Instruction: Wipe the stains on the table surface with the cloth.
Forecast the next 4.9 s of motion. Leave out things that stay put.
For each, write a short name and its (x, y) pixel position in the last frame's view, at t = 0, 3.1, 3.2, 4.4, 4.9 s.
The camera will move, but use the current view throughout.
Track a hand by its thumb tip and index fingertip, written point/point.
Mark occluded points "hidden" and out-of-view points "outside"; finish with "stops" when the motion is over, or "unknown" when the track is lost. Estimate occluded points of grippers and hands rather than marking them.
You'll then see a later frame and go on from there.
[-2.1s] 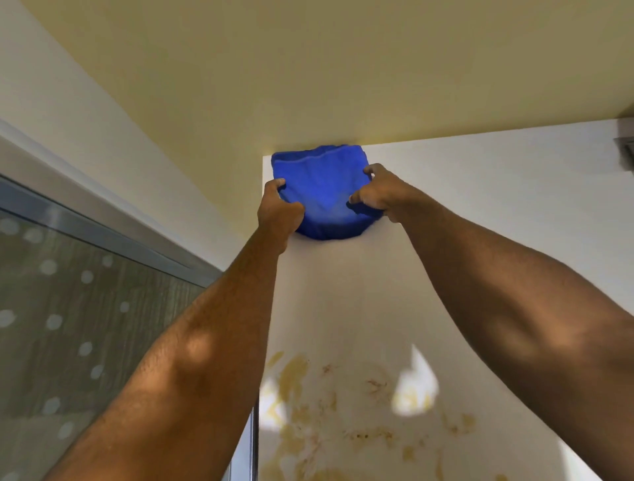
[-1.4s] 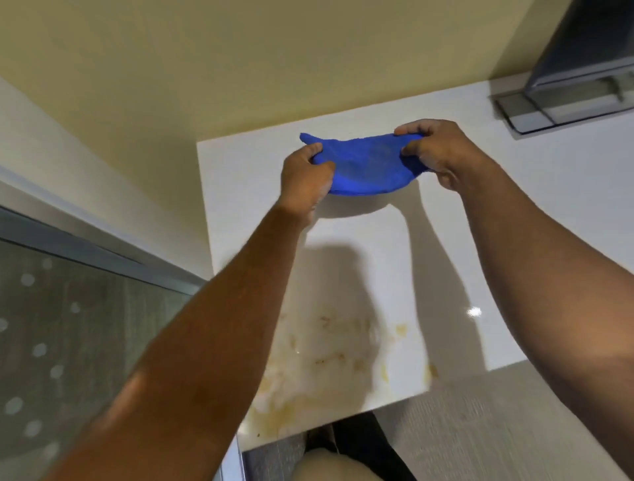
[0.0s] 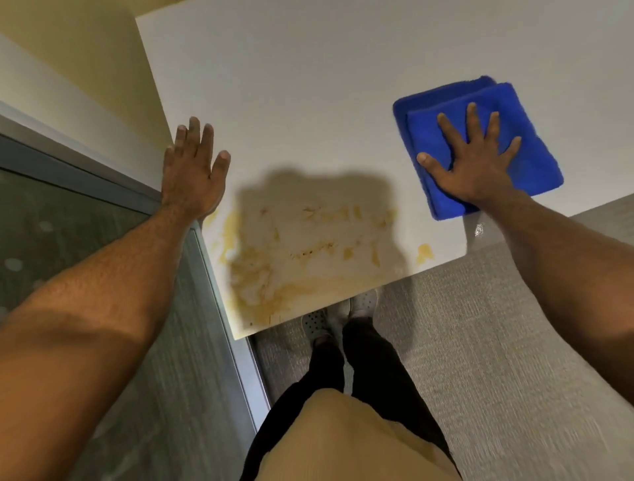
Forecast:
blue cloth: (475, 147) hidden hidden hidden (318, 168)

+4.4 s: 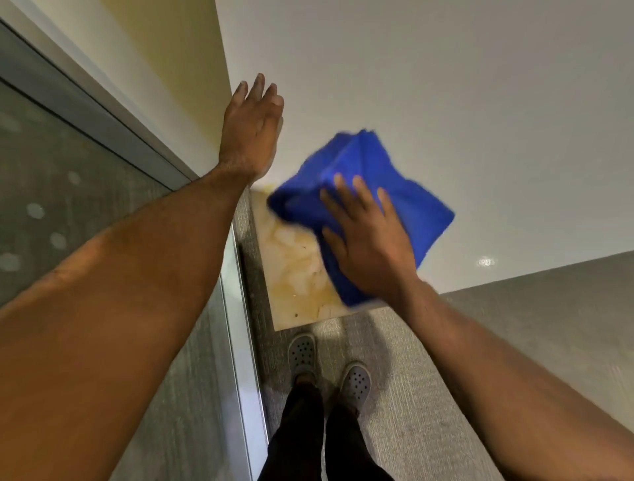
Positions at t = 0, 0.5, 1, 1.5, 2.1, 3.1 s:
blue cloth: hidden (395, 151) (364, 152) (306, 169) (295, 237) (440, 205)
left hand: (268, 104)/(267, 91) (270, 98)/(265, 90) (262, 85)/(261, 82) (249, 50)/(267, 82) (256, 46)/(272, 86) (277, 97)/(261, 98)

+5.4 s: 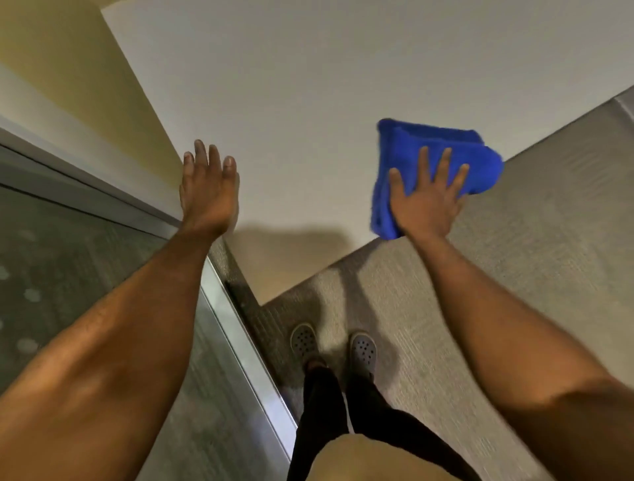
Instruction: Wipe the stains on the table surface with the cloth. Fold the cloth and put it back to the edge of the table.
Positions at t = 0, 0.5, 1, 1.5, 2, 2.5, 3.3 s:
blue cloth: (428, 171) (336, 144) (328, 146) (328, 145) (328, 151) (330, 142) (194, 1)
left hand: (219, 161)/(203, 149) (234, 161)/(215, 153) (248, 170)/(218, 155) (276, 159)/(259, 161) (289, 171)/(278, 156) (282, 165)/(282, 141) (148, 26)/(134, 0)
right hand: (395, 173)/(426, 153) (288, 163)/(307, 122) (273, 161)/(297, 118) (363, 110)/(379, 99) (358, 125)/(365, 120) (358, 104)/(341, 93) outside

